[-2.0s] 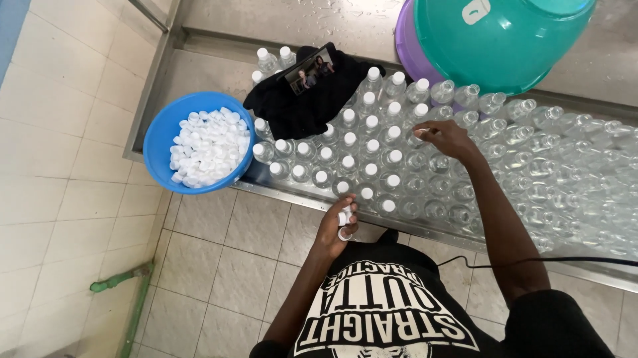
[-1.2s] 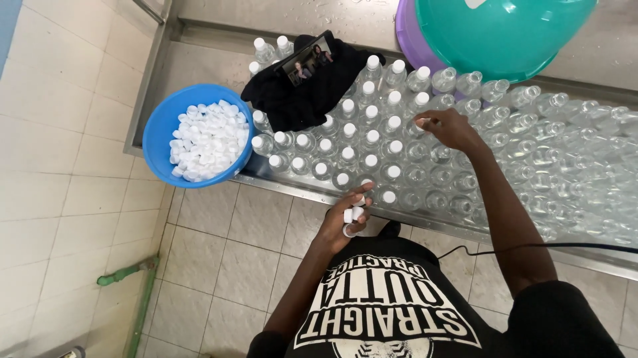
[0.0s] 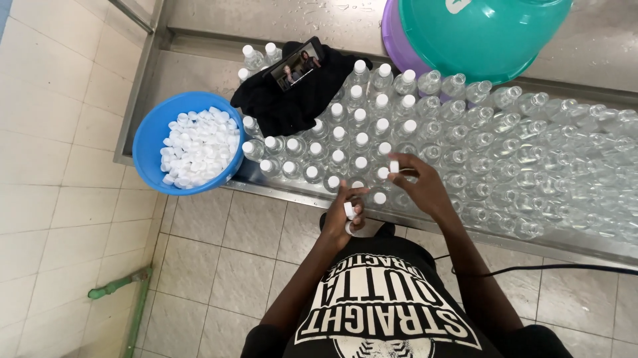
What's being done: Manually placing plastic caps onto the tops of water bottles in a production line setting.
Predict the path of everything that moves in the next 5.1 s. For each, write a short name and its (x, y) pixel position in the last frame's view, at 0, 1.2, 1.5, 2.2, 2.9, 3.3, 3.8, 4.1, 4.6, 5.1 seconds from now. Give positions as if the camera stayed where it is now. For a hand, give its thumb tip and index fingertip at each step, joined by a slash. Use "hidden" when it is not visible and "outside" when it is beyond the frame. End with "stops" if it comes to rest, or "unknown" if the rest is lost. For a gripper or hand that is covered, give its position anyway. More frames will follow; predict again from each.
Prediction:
white bottle cap: (394, 166) (408, 149) stops
white bottle cap: hidden hidden hidden (343, 196) (358, 207) (385, 193) (410, 174) stops
handful of white caps: (350, 216) (335, 209) (337, 208) (346, 207) (360, 225) (353, 226) (342, 218) (346, 216) (352, 212) (359, 206)
left hand: (341, 180)/(367, 193) (328, 180)/(340, 191) (331, 178)/(343, 190) (345, 176)/(357, 188) (357, 189)/(375, 200) (352, 185)/(373, 196) (346, 192)/(356, 191) (349, 190)/(357, 188) (355, 186)/(363, 187) (360, 179)/(366, 178)
right hand: (388, 179)/(391, 159) (407, 150)/(408, 142) (405, 147)/(403, 144) (405, 148)/(402, 144) (357, 215)/(357, 200) (380, 206)/(388, 188) (406, 183)/(407, 167) (406, 173)/(406, 166) (403, 176)/(401, 169) (403, 184)/(406, 166)

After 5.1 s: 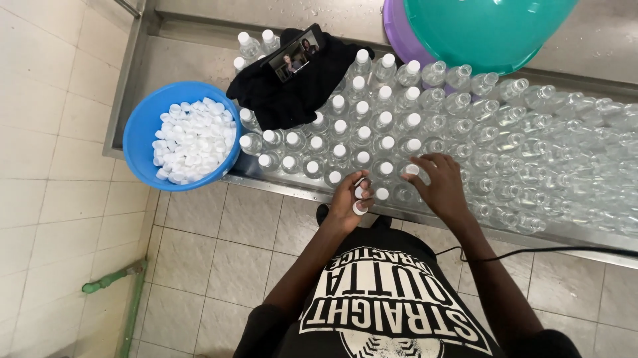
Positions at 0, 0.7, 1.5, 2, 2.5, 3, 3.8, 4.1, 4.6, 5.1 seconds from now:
white bottle cap: hidden (393, 213) (407, 196) stops
white bottle cap: hidden (373, 203) (367, 197) (365, 198) (375, 193) (403, 206) (432, 197) (434, 195) stops
left hand: (361, 173)/(367, 172) (377, 186)/(381, 186) (372, 197)/(373, 182) (370, 198)/(371, 183) (377, 190)/(374, 181) (408, 206)/(407, 188) (398, 200)/(403, 191) (390, 195)/(396, 189) (356, 185)/(365, 179) (192, 147)/(177, 138)
right hand: (405, 178)/(407, 160) (391, 219)/(387, 204) (404, 205)/(402, 189) (401, 193)/(401, 186) (401, 193)/(401, 185) (411, 218)/(415, 196) (425, 203)/(433, 189) (426, 194)/(435, 198) (425, 195)/(427, 187) (428, 193)/(430, 187)

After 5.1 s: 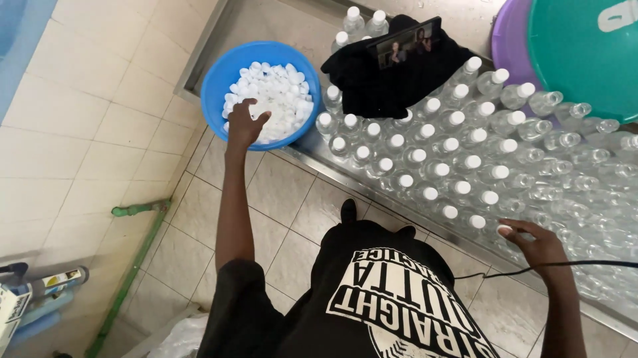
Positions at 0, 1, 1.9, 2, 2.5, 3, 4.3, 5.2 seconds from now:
white bottle cap: hidden hidden hidden hidden hidden (431, 212) (510, 209) (509, 210)
handful of white caps: hidden (263, 114) (249, 119) (249, 119) (263, 122) (413, 220) (457, 230) (460, 223)
left hand: (270, 114)/(257, 101) (277, 113)/(267, 101) (252, 95)/(255, 97) (252, 96)/(255, 98) (262, 104)/(265, 98) (430, 197)/(435, 196) (468, 208)/(467, 199) (475, 200)/(475, 197)
right hand: (501, 230)/(501, 224) (516, 253)/(528, 246) (505, 256)/(516, 249) (504, 256)/(515, 249) (506, 249)/(516, 241) (435, 228)/(445, 205) (509, 212)/(509, 199) (510, 207)/(508, 199)

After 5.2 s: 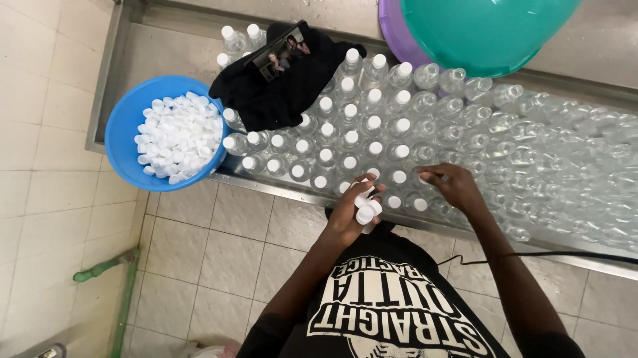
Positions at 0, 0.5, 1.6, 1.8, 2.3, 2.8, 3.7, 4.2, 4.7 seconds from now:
white bottle cap: hidden hidden (453, 161) (443, 151) (431, 150) (423, 148) (428, 153) stops
white bottle cap: hidden hidden hidden hidden hidden hidden hidden (425, 176) (429, 122)
handful of white caps: (367, 207) (394, 204) (383, 202) (378, 204) (373, 208) (373, 208) (390, 204) (392, 207) (374, 212)
left hand: (373, 182)/(376, 178) (397, 181)/(398, 174) (385, 179)/(386, 174) (381, 182)/(381, 175) (378, 187)/(377, 180) (377, 188)/(376, 180) (395, 183)/(393, 178) (396, 179)/(398, 180) (381, 192)/(381, 178)
right hand: (421, 175)/(419, 168) (418, 200)/(414, 181) (454, 168)/(459, 155) (439, 159)/(444, 145) (424, 157)/(423, 143) (417, 151)/(418, 139) (418, 163)/(419, 149) (416, 190)/(419, 167) (423, 131)/(427, 114)

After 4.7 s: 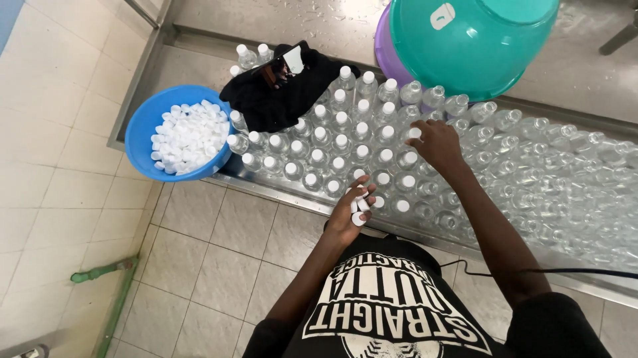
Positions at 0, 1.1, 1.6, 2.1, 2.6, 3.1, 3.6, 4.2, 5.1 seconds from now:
white bottle cap: hidden hidden hidden hidden hidden hidden (363, 182) (365, 189) (416, 84)
handful of white caps: (359, 210) (366, 208) (371, 212) (357, 212) (350, 209) (355, 202) (359, 201) (366, 210) (344, 207)
left hand: (366, 190)/(367, 179) (374, 186)/(376, 187) (378, 187)/(382, 192) (364, 189)/(363, 191) (348, 180)/(356, 191) (354, 174)/(362, 184) (359, 173)/(370, 177) (377, 180)/(372, 186) (343, 188)/(351, 180)
right hand: (409, 141)/(412, 126) (409, 134)/(407, 130) (384, 191)/(379, 178) (407, 119)/(409, 103) (406, 108)/(407, 103) (406, 106)/(406, 102) (407, 108)/(407, 103) (372, 201)/(366, 178) (412, 86)/(414, 76)

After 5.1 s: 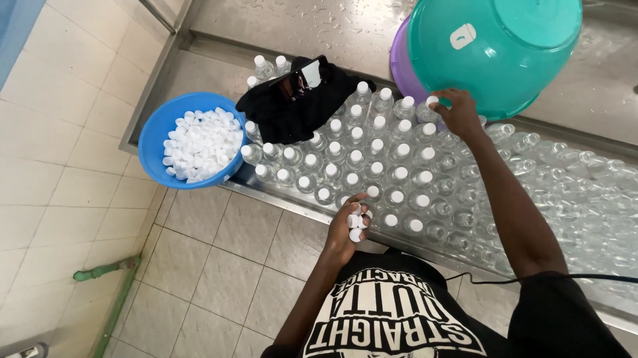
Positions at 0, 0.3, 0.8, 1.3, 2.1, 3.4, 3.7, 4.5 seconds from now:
handful of white caps: (357, 223) (354, 225) (355, 224) (358, 228) (373, 230) (366, 234) (363, 232) (356, 234)
left hand: (357, 204)/(364, 196) (354, 205)/(361, 196) (356, 205)/(363, 198) (359, 210)/(371, 196) (379, 203)/(381, 209) (370, 206)/(373, 210) (367, 204)/(370, 208) (362, 205)/(361, 208)
right hand: (429, 103)/(431, 93) (430, 106)/(433, 98) (425, 100)/(425, 96) (427, 98)/(428, 94) (414, 183)/(409, 164) (449, 107)/(448, 102) (449, 104)/(448, 101) (431, 96)/(432, 95)

